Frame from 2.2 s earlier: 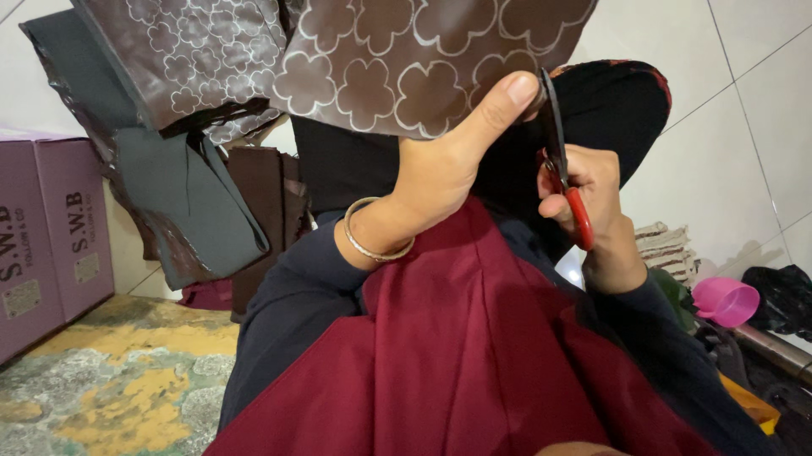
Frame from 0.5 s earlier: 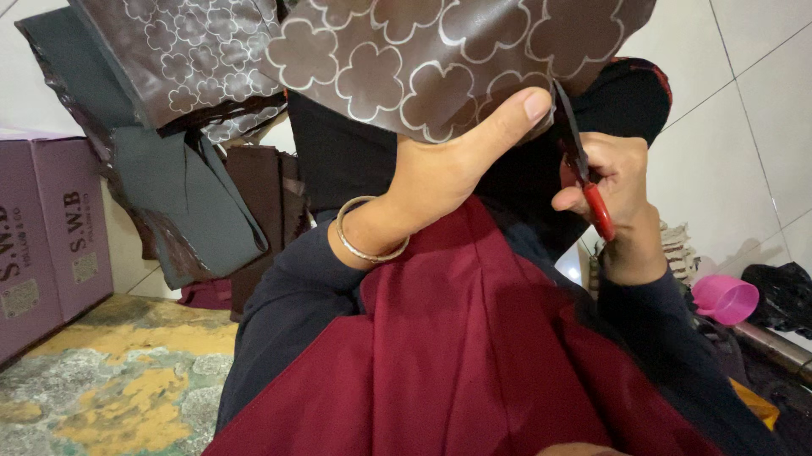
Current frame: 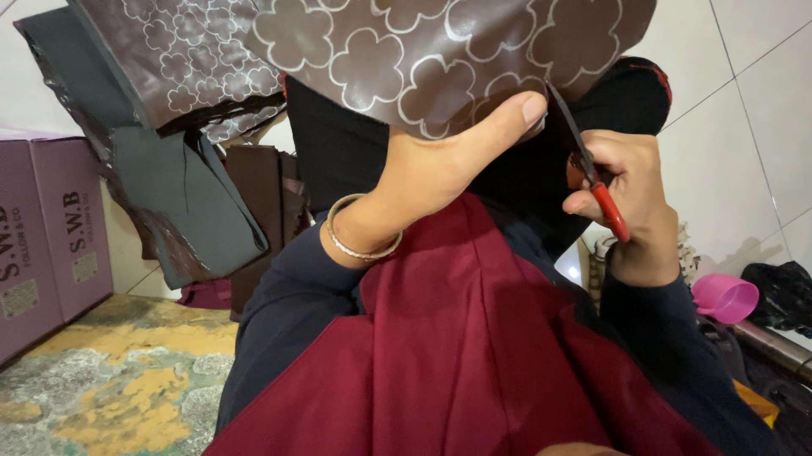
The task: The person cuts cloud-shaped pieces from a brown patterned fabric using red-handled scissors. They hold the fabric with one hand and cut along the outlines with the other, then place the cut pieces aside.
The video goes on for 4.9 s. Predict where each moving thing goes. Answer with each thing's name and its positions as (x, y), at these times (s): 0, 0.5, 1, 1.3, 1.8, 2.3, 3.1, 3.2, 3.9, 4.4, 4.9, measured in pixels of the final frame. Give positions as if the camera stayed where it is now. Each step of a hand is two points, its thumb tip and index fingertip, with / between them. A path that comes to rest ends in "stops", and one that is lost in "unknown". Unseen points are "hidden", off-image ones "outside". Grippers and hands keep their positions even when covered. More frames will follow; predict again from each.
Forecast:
red-handled scissors: (587, 170) (588, 170) (586, 170) (582, 168) (602, 175) (606, 182) (601, 183) (602, 183) (599, 179) (613, 185) (622, 184)
brown patterned fabric sheet: (457, 51) (458, 48) (461, 47) (464, 47) (477, 44) (508, 49) (522, 49) (523, 50) (507, 50) (557, 61) (571, 64)
left hand: (528, 108)/(525, 102) (527, 111)/(521, 98) (532, 111)/(524, 96) (531, 107)/(522, 96) (530, 112)/(525, 96) (529, 112)/(525, 95) (529, 108)/(520, 95) (530, 110)/(521, 89) (543, 105)/(530, 81) (542, 125)/(536, 82) (540, 123)/(536, 81)
right hand: (564, 210)/(586, 182) (567, 211)/(583, 184) (561, 209)/(584, 187) (570, 211)/(576, 186) (599, 218)/(594, 200) (600, 227)/(600, 204) (611, 228)/(581, 205) (605, 225)/(581, 202) (579, 218)/(581, 207) (602, 228)/(610, 208) (607, 228)/(626, 207)

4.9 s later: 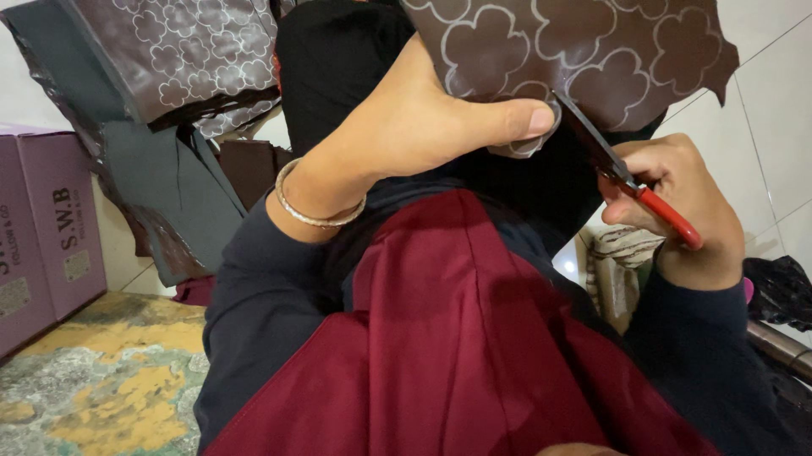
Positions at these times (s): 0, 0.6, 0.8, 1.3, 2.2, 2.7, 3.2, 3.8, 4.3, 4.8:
red-handled scissors: (623, 180) (618, 185) (619, 186) (619, 185) (597, 172) (591, 173) (587, 173) (592, 171) (596, 164) (600, 163)
brown patterned fabric sheet: (574, 57) (586, 53) (593, 63) (611, 65) (581, 46) (581, 48) (586, 48) (588, 53) (599, 52) (617, 52)
left hand: (541, 118)/(537, 75) (549, 122)/(544, 81) (549, 122)/(537, 88) (548, 121)/(555, 64) (544, 101)/(544, 47) (543, 103)/(540, 49) (548, 96)/(547, 51) (550, 107)/(549, 60) (553, 93)/(553, 23) (561, 72)/(559, 44)
right hand: (607, 226)/(626, 204) (629, 234)/(613, 210) (619, 232)/(616, 208) (613, 229)/(620, 208) (591, 218)/(589, 200) (590, 218)/(581, 198) (574, 214)/(578, 200) (585, 215)/(580, 197) (593, 209)/(582, 192) (596, 203)/(579, 187)

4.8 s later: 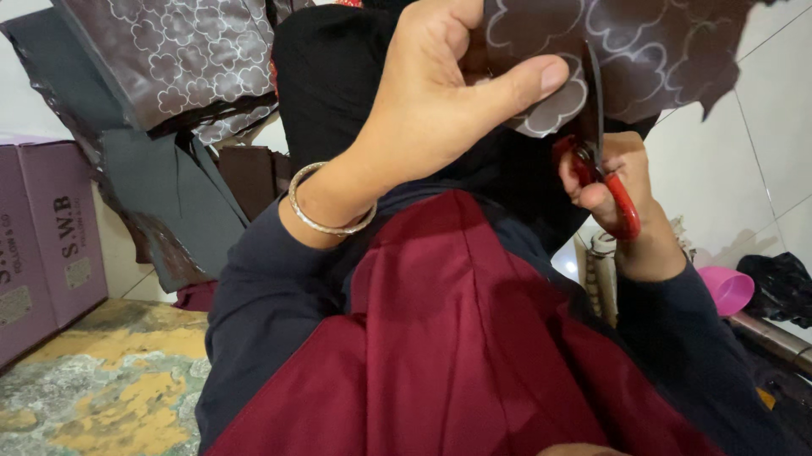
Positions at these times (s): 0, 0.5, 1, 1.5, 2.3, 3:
red-handled scissors: (596, 163) (589, 166) (571, 148) (592, 165) (619, 161) (602, 163)
brown patterned fabric sheet: (609, 53) (612, 59) (575, 49) (585, 55) (545, 57) (530, 54)
left hand: (554, 74)/(551, 47) (533, 77)/(545, 21) (565, 43)/(560, 11) (555, 66)/(497, 69) (543, 69)/(567, 11) (525, 21)/(521, 53)
right hand: (593, 203)/(577, 187) (585, 205)/(579, 192) (550, 180)/(557, 183) (597, 204)/(574, 198) (642, 212)/(596, 185) (626, 196)/(591, 214)

